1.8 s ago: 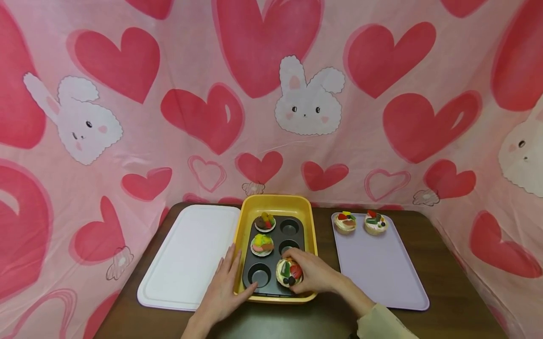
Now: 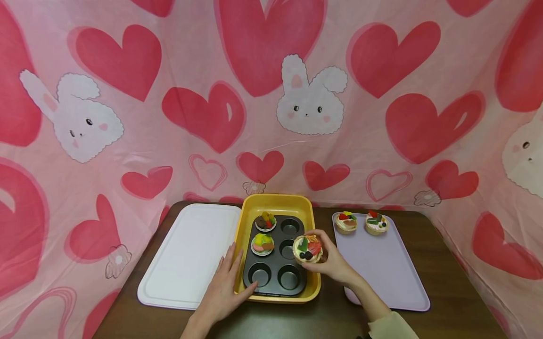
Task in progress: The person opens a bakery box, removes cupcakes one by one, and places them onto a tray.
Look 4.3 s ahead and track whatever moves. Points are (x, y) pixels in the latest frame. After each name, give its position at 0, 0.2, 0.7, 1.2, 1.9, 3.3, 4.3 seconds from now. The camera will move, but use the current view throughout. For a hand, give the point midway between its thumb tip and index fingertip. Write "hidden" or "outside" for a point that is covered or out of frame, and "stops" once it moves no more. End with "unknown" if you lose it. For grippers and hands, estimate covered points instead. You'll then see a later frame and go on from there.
cream cupcake with berries and green leaves: (307, 250) (312, 249) (328, 247) (347, 249) (360, 249) (386, 245) (385, 247)
right hand: (305, 250) (310, 249) (326, 247) (345, 250) (359, 250) (387, 245) (388, 245)

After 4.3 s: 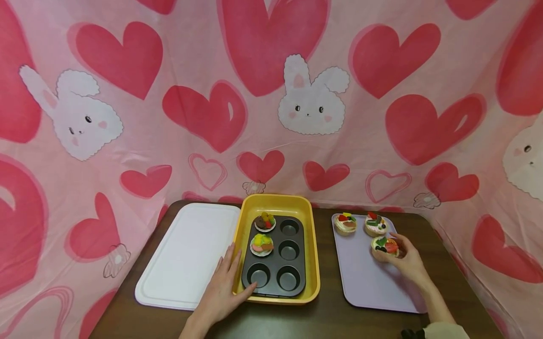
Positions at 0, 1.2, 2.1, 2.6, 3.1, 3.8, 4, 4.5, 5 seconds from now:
right hand: (387, 246) (330, 224) (289, 210) (276, 214) (262, 215) (258, 219) (259, 220) (259, 225) (258, 225)

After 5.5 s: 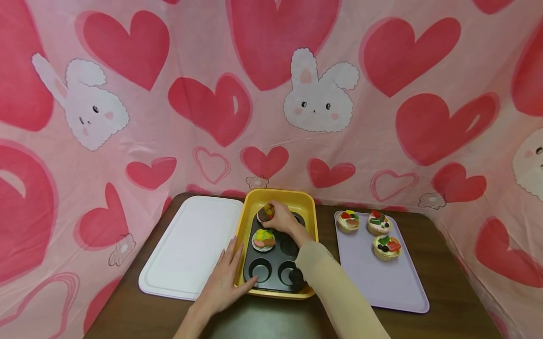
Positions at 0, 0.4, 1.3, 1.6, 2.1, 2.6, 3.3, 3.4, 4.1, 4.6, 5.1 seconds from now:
chocolate cupcake with fruit topping: (266, 213) (268, 211) (273, 211) (278, 212) (294, 211) (316, 218) (340, 231) (345, 233) (352, 246) stops
right hand: (263, 217) (265, 214) (272, 211) (275, 212) (294, 211) (314, 218) (340, 233) (344, 235) (353, 247) stops

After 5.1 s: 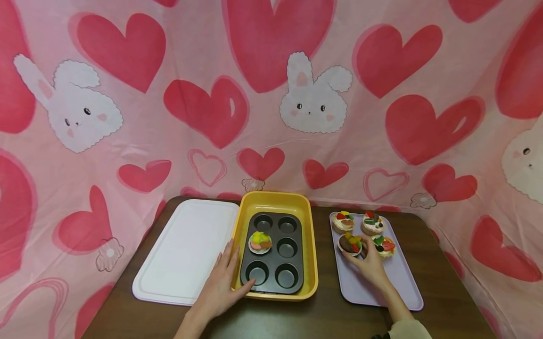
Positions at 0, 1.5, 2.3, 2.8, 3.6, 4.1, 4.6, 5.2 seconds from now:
pink cupcake with yellow fruit topping: (260, 243) (260, 243) (260, 243) (260, 243) (259, 244) (255, 238) (264, 232) (273, 231)
right hand: (352, 248) (312, 247) (269, 244) (257, 243) (256, 248) (252, 242) (260, 234) (273, 233)

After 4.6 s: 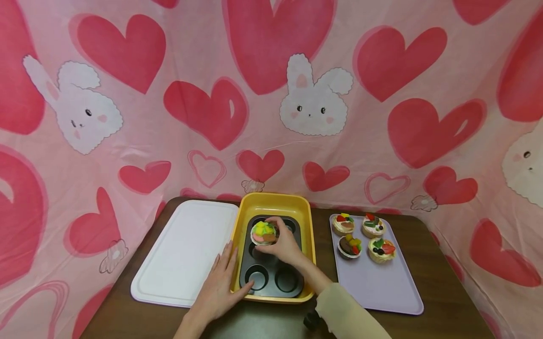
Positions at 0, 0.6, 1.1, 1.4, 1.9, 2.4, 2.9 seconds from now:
pink cupcake with yellow fruit topping: (264, 234) (272, 233) (287, 235) (304, 236) (328, 246) (364, 262) (391, 275)
right hand: (260, 236) (272, 235) (288, 236) (305, 238) (330, 247) (368, 266) (395, 278)

